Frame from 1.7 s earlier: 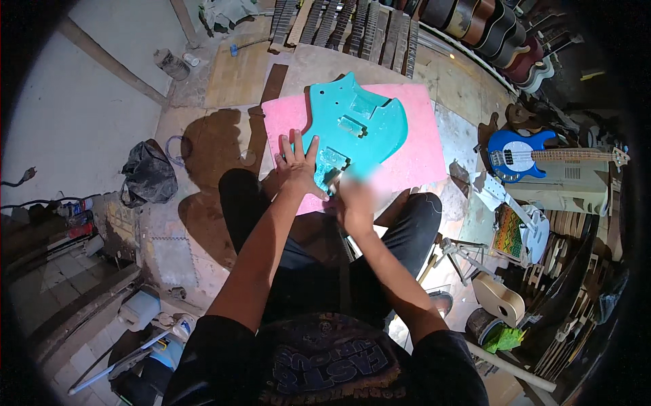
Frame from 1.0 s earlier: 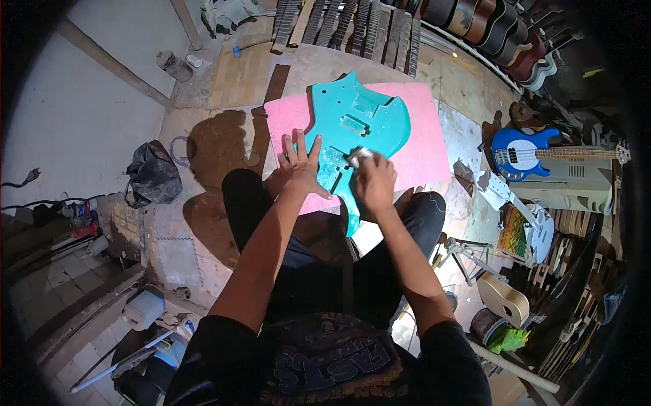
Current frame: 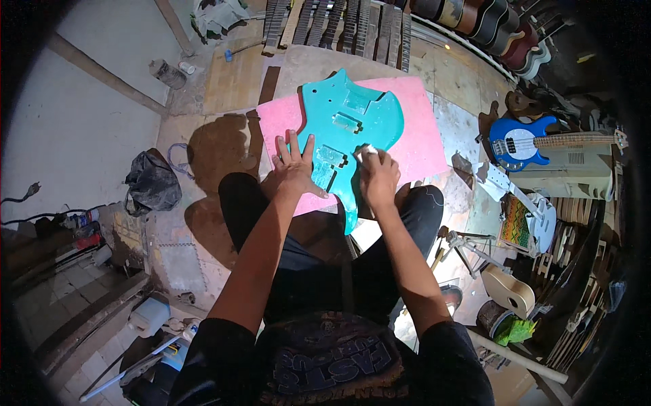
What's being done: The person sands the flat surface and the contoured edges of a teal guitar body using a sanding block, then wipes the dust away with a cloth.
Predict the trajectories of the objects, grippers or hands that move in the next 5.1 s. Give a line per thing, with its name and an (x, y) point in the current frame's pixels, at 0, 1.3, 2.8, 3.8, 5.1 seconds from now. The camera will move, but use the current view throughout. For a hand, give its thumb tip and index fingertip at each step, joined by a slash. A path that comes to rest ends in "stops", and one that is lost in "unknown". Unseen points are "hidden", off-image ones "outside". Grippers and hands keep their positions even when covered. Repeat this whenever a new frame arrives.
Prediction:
sanding block: (365, 153) (360, 150) (405, 148) (416, 151) (422, 155)
left hand: (322, 200)/(308, 134) (320, 199)/(307, 134) (359, 152)/(352, 122) (365, 149)/(339, 116) (355, 179)/(362, 147)
right hand: (362, 176)/(361, 154) (357, 172)/(355, 151) (396, 157)/(409, 142) (407, 154)/(422, 145) (414, 158)/(428, 152)

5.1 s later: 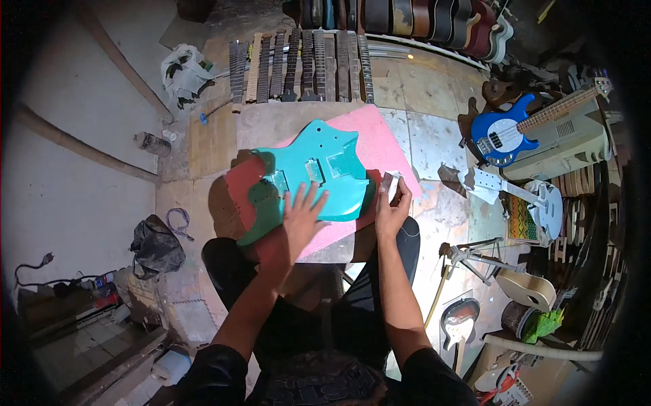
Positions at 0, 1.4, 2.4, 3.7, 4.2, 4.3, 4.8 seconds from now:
sanding block: (391, 186) (366, 185) (346, 202) (341, 203) (340, 203) (337, 204) (329, 197)
left hand: (329, 225)/(328, 193) (312, 219)/(302, 187) unknown
right hand: (383, 191)/(397, 181) (361, 203)/(361, 184) (349, 213)/(347, 197) (340, 219)/(342, 199) (344, 215)/(343, 195) (343, 218)/(341, 198) (332, 212)/(331, 194)

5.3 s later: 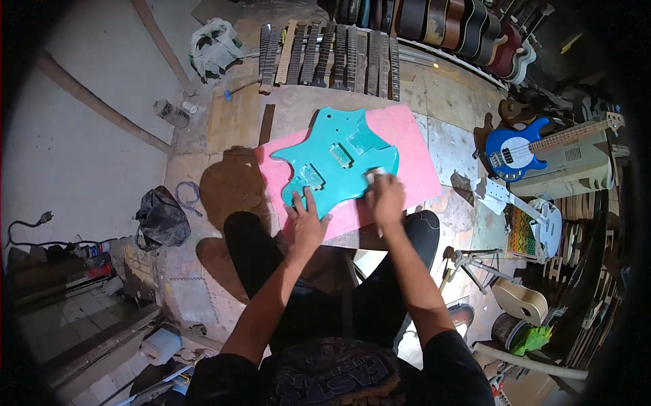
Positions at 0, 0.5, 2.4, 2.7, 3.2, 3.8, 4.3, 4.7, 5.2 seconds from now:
sanding block: (375, 177) (377, 170) (320, 229) (319, 214) (321, 224) (322, 247) (324, 242) (319, 253) (320, 253)
left hand: (329, 217)/(304, 189) (320, 201)/(316, 180) unknown
right hand: (369, 194)/(372, 175) (368, 191)/(370, 170) (328, 244)/(315, 227) (325, 235)/(316, 216) (331, 239)/(321, 224) (332, 257)/(322, 243) (335, 255)/(325, 239) (331, 263)/(320, 247) (331, 263)/(322, 248)

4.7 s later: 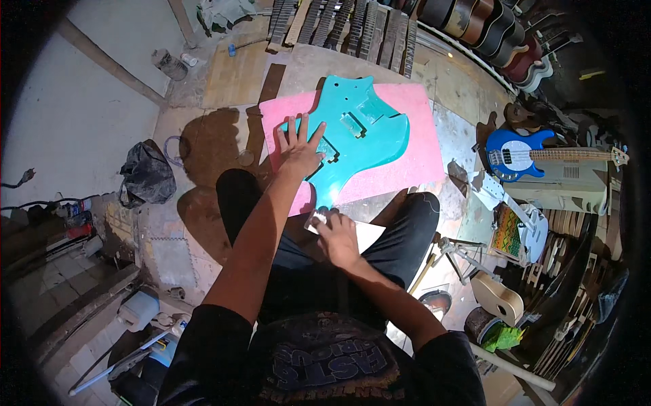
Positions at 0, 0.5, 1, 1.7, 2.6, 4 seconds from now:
sanding block: (316, 221) (317, 221) (326, 203) (331, 199) (329, 204) (318, 223)
right hand: (326, 233)/(318, 215) (327, 232)/(320, 216) (329, 223)/(323, 205) (330, 219)/(327, 203) (332, 220)/(327, 205) (329, 232)/(320, 218)

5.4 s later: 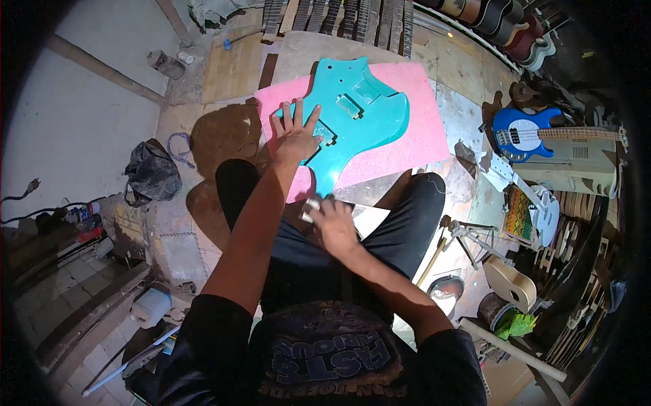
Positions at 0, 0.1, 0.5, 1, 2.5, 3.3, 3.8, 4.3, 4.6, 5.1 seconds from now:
sanding block: (311, 209) (329, 180) (323, 188) (333, 172) (320, 161) (327, 172) (347, 154) (364, 138) (334, 166) (335, 154)
right hand: (322, 219)/(312, 206) (333, 200)/(325, 185) (328, 204)/(321, 189) (334, 194)/(328, 177) (323, 180)/(319, 163) (331, 192)/(323, 174) (343, 182)/(341, 161) (357, 161)/(358, 140) (338, 184)/(335, 165) (338, 175)/(334, 154)

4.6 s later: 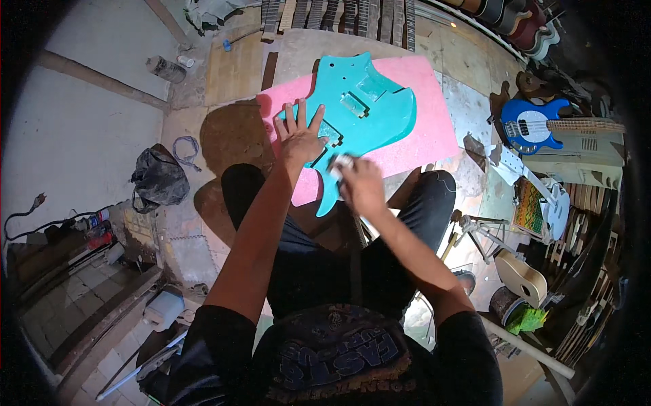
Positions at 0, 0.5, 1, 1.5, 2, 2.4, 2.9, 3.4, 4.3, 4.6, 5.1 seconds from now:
teal guitar body: (353, 111) (352, 112) (350, 112) (352, 112) (352, 111) (351, 111) (350, 108) (334, 124) stops
sanding block: (341, 166) (341, 155) (345, 138) (349, 138) (354, 132) (339, 151) (371, 140) (401, 167) (420, 166) (415, 165) (413, 165)
right hand: (345, 185)/(341, 165) (345, 176)/(340, 155) (348, 162)/(343, 140) (348, 164)/(345, 141) (349, 159)/(348, 135) (340, 174)/(337, 153) (368, 161)/(372, 141) (399, 169)/(411, 156) (426, 165)/(428, 153) (421, 165)/(424, 154) (420, 166)/(422, 155)

